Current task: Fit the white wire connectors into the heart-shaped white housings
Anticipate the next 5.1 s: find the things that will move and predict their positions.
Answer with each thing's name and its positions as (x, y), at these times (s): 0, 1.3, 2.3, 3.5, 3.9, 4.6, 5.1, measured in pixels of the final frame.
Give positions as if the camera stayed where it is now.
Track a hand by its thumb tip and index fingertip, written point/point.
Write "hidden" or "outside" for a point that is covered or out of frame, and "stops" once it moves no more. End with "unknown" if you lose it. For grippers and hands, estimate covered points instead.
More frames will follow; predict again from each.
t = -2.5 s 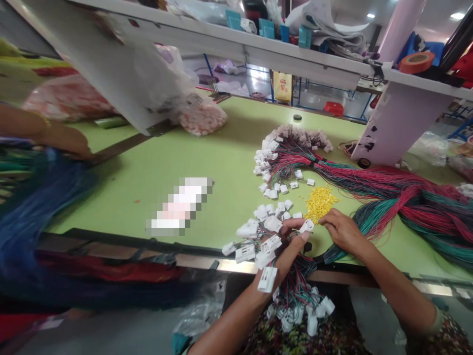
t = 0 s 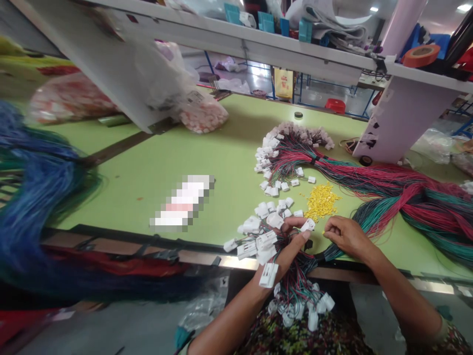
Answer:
bundle of wires with white connectors: (282, 261) (281, 266) (282, 270) (290, 269) (285, 261) (283, 260) (281, 264)
white connector housing: (308, 226) (314, 235) (316, 237) hidden hidden hidden hidden
white connector housing: hidden hidden hidden (322, 232) (307, 219) (308, 221) (313, 231)
left hand: (306, 230)/(307, 225) (312, 240)/(315, 231) (315, 241)/(321, 233) (322, 240)/(318, 230) (308, 227)/(308, 217) (308, 226)/(307, 217) (312, 237)/(314, 225)
right hand: (327, 234)/(326, 236) (325, 238)/(318, 239) (320, 238)/(319, 233) (320, 236)/(321, 232) (341, 211)/(337, 212) (324, 223)/(320, 223) (328, 232)/(323, 233)

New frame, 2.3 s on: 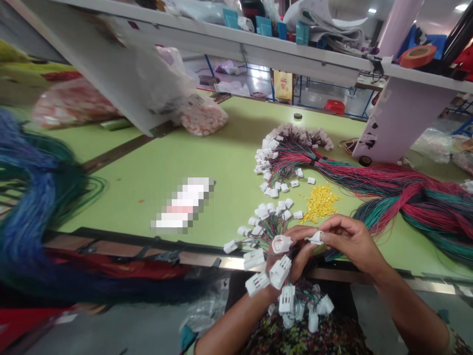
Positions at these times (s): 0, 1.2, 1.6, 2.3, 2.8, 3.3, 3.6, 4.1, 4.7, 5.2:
bundle of wires with white connectors: (282, 271) (290, 270) (285, 262) (283, 261) (281, 265) (283, 269) (283, 270) (282, 269) (293, 258) (295, 267)
white connector housing: hidden (322, 232) (307, 220) (307, 222) (313, 231) (315, 235) (315, 236) (318, 237) hidden hidden
left hand: (315, 241)/(321, 234) (322, 241)/(318, 231) (307, 228)/(308, 218) (308, 226)/(307, 218) (312, 237)/(314, 225) (315, 242)/(319, 229) (314, 244)/(320, 230) (319, 243)/(324, 231) (325, 229)/(331, 233) (327, 241)/(323, 231)
right hand: (319, 239)/(319, 233) (320, 237)/(321, 233) (341, 212)/(337, 213) (325, 224)/(320, 224) (327, 233)/(323, 233) (328, 239)/(320, 239) (326, 237)/(321, 240) (321, 240)/(319, 231) (325, 284)/(322, 290) (321, 234)/(320, 229)

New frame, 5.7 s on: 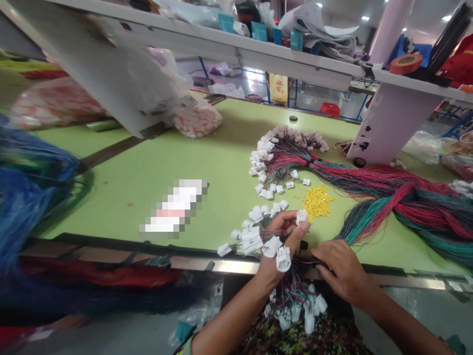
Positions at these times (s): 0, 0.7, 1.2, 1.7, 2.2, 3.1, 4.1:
white connector housing: (302, 217) (313, 224) (313, 223) (316, 225) (317, 230) stops
small yellow plastic insert: hidden hidden hidden hidden (326, 225) (323, 234) (323, 233)
left hand: (309, 223)/(303, 219) (314, 232)/(315, 222) (313, 233)/(311, 222) (319, 233)/(317, 228) (321, 240)/(318, 231) stops
right hand: (322, 265)/(312, 255) (334, 235)/(328, 235) (331, 217)/(329, 220) (326, 226)/(325, 229) (329, 228)/(325, 226) (325, 236)/(324, 234) (325, 233)/(324, 235)

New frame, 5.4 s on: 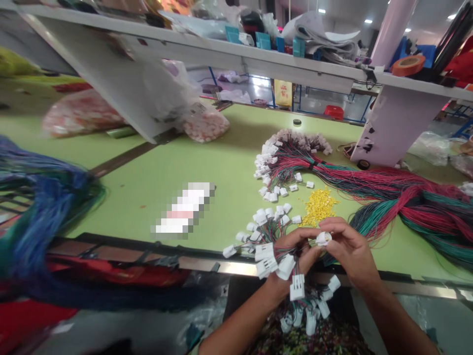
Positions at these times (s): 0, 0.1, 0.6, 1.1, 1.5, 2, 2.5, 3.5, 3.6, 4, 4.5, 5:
bundle of wires with white connectors: (286, 271) (288, 270) (289, 259) (293, 257) (291, 261) (288, 263) (286, 263) (286, 263) (286, 264) (285, 269) stops
white connector housing: hidden hidden hidden (318, 255) (326, 239) (312, 225) (313, 226) (316, 231) (317, 233) (317, 238) (319, 238) (323, 240)
small yellow plastic insert: hidden hidden hidden hidden hidden hidden hidden (328, 226) (326, 236) (324, 237) (325, 238) hidden
left hand: (322, 244)/(322, 236) (327, 248)/(327, 236) (316, 219)/(321, 222) (320, 230)/(323, 223) (331, 249)/(333, 238) (312, 228)/(312, 224) (316, 230)/(313, 225) (316, 238)/(312, 229) (315, 240)/(313, 232) (316, 245)/(319, 237) (318, 245)/(319, 237) (322, 245)/(323, 238)
right hand: (326, 238)/(322, 233) (332, 238)/(328, 231) (329, 327)/(325, 318) (314, 266)/(314, 247) (335, 249)/(325, 243) (342, 219)/(338, 217) (336, 222)/(334, 224) (331, 227)/(329, 228) (331, 235)/(325, 235) (334, 242)/(322, 240) (328, 240)/(325, 239) (326, 242)/(323, 236)

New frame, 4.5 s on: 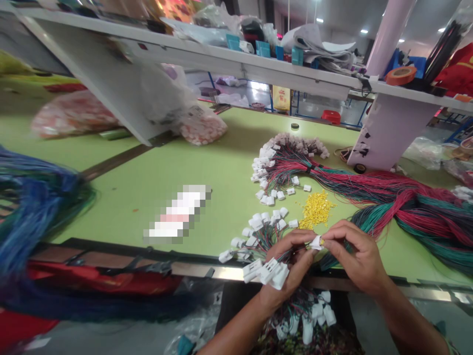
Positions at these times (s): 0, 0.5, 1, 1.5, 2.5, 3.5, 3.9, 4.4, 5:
bundle of wires with white connectors: (282, 275) (282, 276) (284, 264) (290, 263) (284, 267) (285, 268) (285, 268) (282, 272) (282, 276)
white connector housing: (316, 243) (320, 244) (330, 333) hidden hidden hidden hidden hidden hidden
white connector housing: hidden hidden hidden (303, 252) (308, 231) (310, 231) (311, 233) (313, 244) (314, 247)
small yellow plastic insert: hidden hidden hidden hidden hidden (320, 232) (320, 233) (320, 245) (319, 247)
left hand: (315, 249)/(316, 242) (319, 249)/(319, 242) (310, 226)/(314, 227) (320, 244)/(320, 231) (312, 236)/(308, 229) (313, 231)/(310, 228) (314, 234)/(313, 230) (315, 252)/(314, 240) (317, 253)/(318, 241)
right hand: (325, 244)/(321, 243) (323, 246)/(320, 240) (332, 336)/(329, 334) (304, 259)/(303, 248) (333, 229)/(330, 229) (321, 235)/(321, 235) (323, 234)/(321, 234) (325, 246)/(319, 247) (323, 249)/(321, 250)

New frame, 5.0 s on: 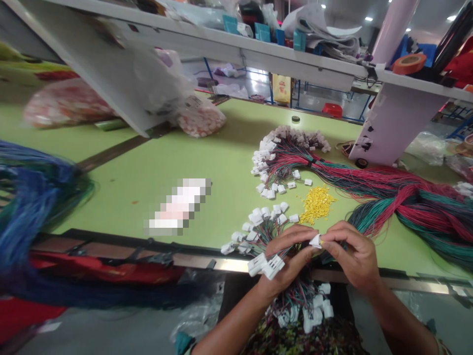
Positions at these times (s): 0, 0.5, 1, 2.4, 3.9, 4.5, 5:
white connector housing: (274, 266) (280, 273) (280, 260) (318, 230) (314, 229) (316, 234) (316, 235)
left hand: (318, 247)/(319, 235) (320, 245)/(323, 234) (321, 244)/(326, 234) (320, 235)/(323, 229) (311, 235)/(313, 227) (314, 241)/(320, 231) (312, 242)/(321, 231)
right hand: (324, 243)/(322, 244) (321, 242)/(323, 237) (319, 242)/(322, 234) (322, 234)/(322, 237) (326, 222)/(323, 223) (329, 238)/(320, 237) (328, 237)/(321, 238)

